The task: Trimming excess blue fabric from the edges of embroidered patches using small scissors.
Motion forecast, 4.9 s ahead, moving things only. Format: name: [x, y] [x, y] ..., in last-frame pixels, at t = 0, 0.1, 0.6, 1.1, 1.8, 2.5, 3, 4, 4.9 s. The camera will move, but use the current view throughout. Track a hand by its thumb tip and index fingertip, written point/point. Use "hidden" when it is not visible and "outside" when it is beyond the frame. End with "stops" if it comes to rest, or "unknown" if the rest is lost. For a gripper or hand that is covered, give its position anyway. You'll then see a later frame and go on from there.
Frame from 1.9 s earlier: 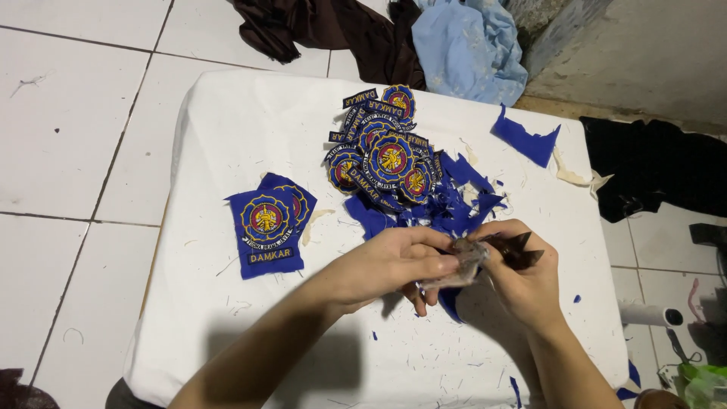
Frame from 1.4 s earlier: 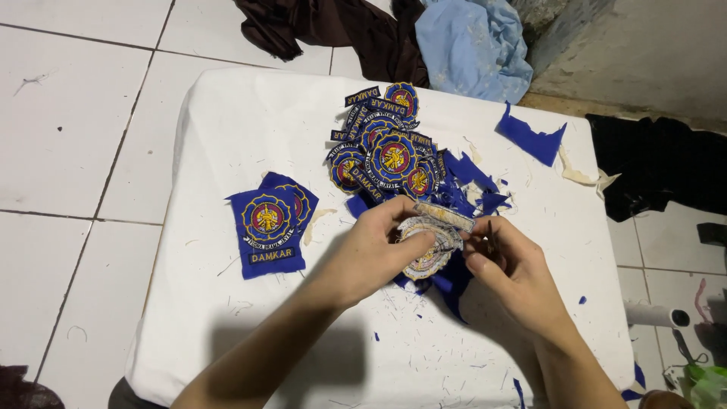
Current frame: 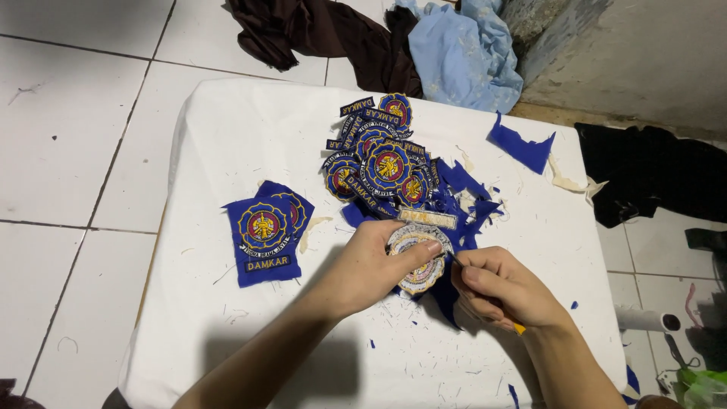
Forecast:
trimmed embroidered DAMKAR patch: [419, 253] [420, 254] [420, 255] [422, 254] [432, 253] [437, 237] [422, 229] stops
small scissors with yellow handle: [477, 284] [477, 283] [476, 285] [476, 285] [486, 271] [491, 252] [485, 256] [458, 261] [459, 268]
left hand: [436, 243]/[437, 247] [436, 243]/[440, 246] [439, 244]/[433, 253] [440, 243]/[433, 254] [435, 265]/[452, 248] [444, 258]/[447, 236] [424, 243]/[431, 241] [436, 242]/[434, 234] [436, 242]/[436, 238]
right hand: [462, 270]/[478, 296] [461, 272]/[481, 297] [463, 273]/[477, 304] [462, 270]/[477, 303] [497, 237]/[440, 273] [460, 251]/[470, 272] [459, 256]/[463, 240] [442, 261]/[461, 285] [450, 260]/[465, 288]

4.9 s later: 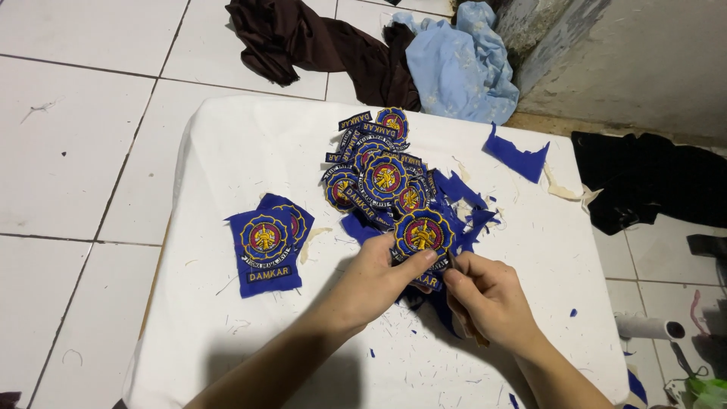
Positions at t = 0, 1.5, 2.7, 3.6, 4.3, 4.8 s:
trimmed embroidered DAMKAR patch: [423, 241] [422, 237] [396, 151] [405, 167] stops
DAMKAR patch on blue fabric: [265, 250] [265, 250] [265, 250] [377, 240] [467, 264] [469, 266]
small scissors with yellow handle: [457, 278] [460, 279] [485, 253] [499, 271] [497, 263] [496, 264]
left hand: [432, 253]/[433, 249] [426, 243]/[432, 237] [388, 167]/[373, 132] [333, 220]/[336, 216] [441, 259]/[437, 239] [459, 264]/[471, 252]
right hand: [448, 270]/[462, 298] [442, 278]/[454, 293] [464, 240]/[466, 242] [504, 243]/[464, 264] [449, 261]/[457, 256] [459, 260]/[471, 257]

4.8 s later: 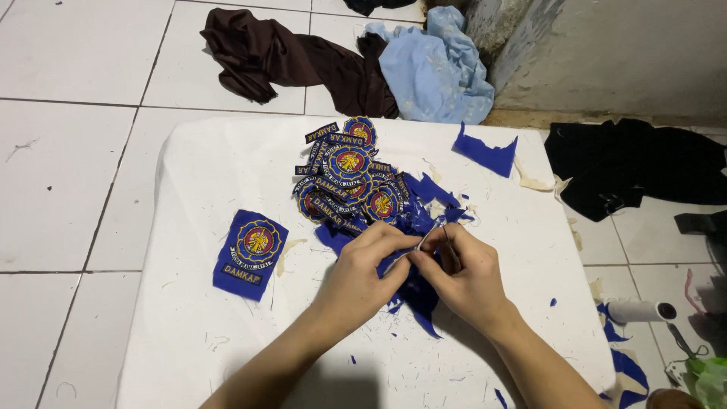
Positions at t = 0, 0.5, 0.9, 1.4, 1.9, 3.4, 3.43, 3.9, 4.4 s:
DAMKAR patch on blue fabric: [403, 257] [407, 268] [402, 282] [387, 253] [391, 270] [378, 271] stops
small scissors with yellow handle: [450, 254] [470, 252] [454, 257] [488, 218] [462, 240] [432, 262] [432, 262] [431, 265] [426, 265]
left hand: [408, 257]/[418, 244] [406, 249]/[412, 251] [424, 267]/[422, 248] [376, 233]/[377, 224] [407, 254]/[404, 237] [394, 250]/[410, 243] stops
right hand: [415, 254]/[426, 250] [448, 244]/[449, 248] [436, 253]/[433, 265] [468, 215]/[463, 232] [432, 241]/[433, 237] [424, 271]/[450, 287] [423, 271]/[450, 286] [422, 274]/[441, 287] [420, 273]/[435, 285]

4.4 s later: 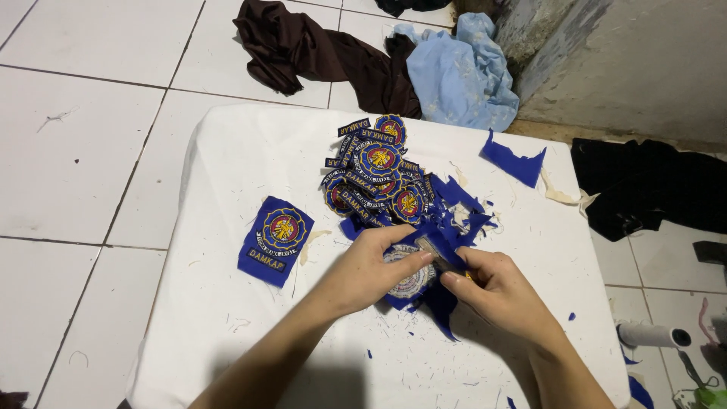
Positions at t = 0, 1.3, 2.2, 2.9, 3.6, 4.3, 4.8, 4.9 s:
DAMKAR patch on blue fabric: [411, 272] [413, 275] [415, 277] [412, 281] [413, 286] [426, 274] [411, 243] [412, 245]
small scissors with yellow handle: [452, 268] [446, 270] [451, 268] [452, 268] [463, 270] [490, 254] [480, 249] [482, 254]
left hand: [432, 251]/[446, 240] [433, 251]/[432, 253] [434, 252]/[431, 258] [436, 257]/[438, 260] [433, 262]/[440, 258] [432, 255]/[435, 241] [402, 220]/[404, 211] [402, 220]/[401, 211]
right hand: [445, 276]/[460, 289] [443, 276]/[461, 289] [442, 274]/[461, 290] [441, 271]/[453, 287] [450, 267]/[459, 289] [456, 251]/[449, 251] [449, 260]/[485, 199] [450, 260]/[459, 226]

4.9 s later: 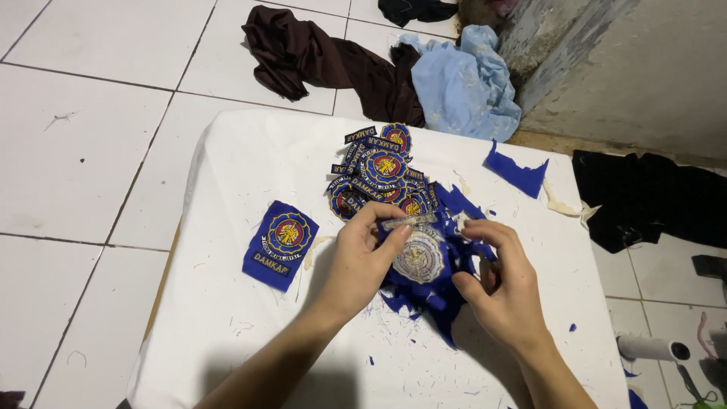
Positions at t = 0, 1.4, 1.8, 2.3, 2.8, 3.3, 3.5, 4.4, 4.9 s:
DAMKAR patch on blue fabric: [417, 253] [410, 241] [400, 223] [397, 222] [400, 225] [412, 237] [413, 237] [414, 244] [416, 246]
small scissors with yellow handle: [486, 264] [466, 268] [481, 254] [464, 261] [476, 268] [453, 271] stops
left hand: [407, 228]/[406, 219] [419, 237]/[428, 226] [403, 222]/[408, 213] [414, 227]/[410, 211] [414, 228]/[415, 218] [432, 247]/[427, 235] [434, 248]/[431, 229] [437, 252]/[429, 220] [437, 256]/[438, 237]
right hand: [454, 269]/[463, 235] [445, 267]/[447, 228] [471, 256]/[470, 224] [454, 266]/[460, 217] [461, 269]/[458, 261] [447, 276]/[454, 290] [452, 278]/[457, 292] [448, 273]/[455, 292] [450, 272]/[467, 294]

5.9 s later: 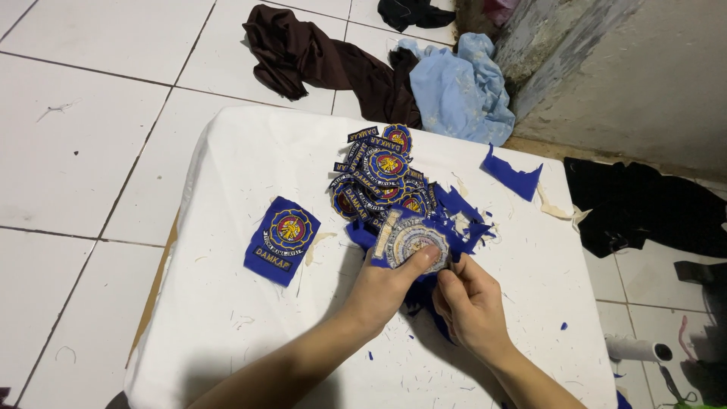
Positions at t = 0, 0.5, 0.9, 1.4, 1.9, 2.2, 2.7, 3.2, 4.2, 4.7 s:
small scissors with yellow handle: [451, 266] [452, 269] [452, 271] [451, 270] [449, 270] [480, 253] [449, 274] [451, 278] [450, 273] [452, 279]
left hand: [432, 249]/[426, 227] [434, 251]/[432, 246] [435, 251]/[434, 250] [438, 254]/[438, 250] [440, 256]/[441, 251] [432, 247]/[435, 249] [435, 259]/[434, 260] [437, 264]/[437, 263] [434, 262]/[410, 230] [436, 267]/[424, 234]
right hand: [445, 271]/[452, 290] [446, 272]/[451, 291] [445, 273]/[447, 290] [447, 270]/[439, 282] [448, 267]/[450, 289] [480, 249]/[470, 280] [447, 278]/[454, 297] [450, 281]/[464, 304] [446, 277]/[455, 300] [450, 279]/[458, 306]

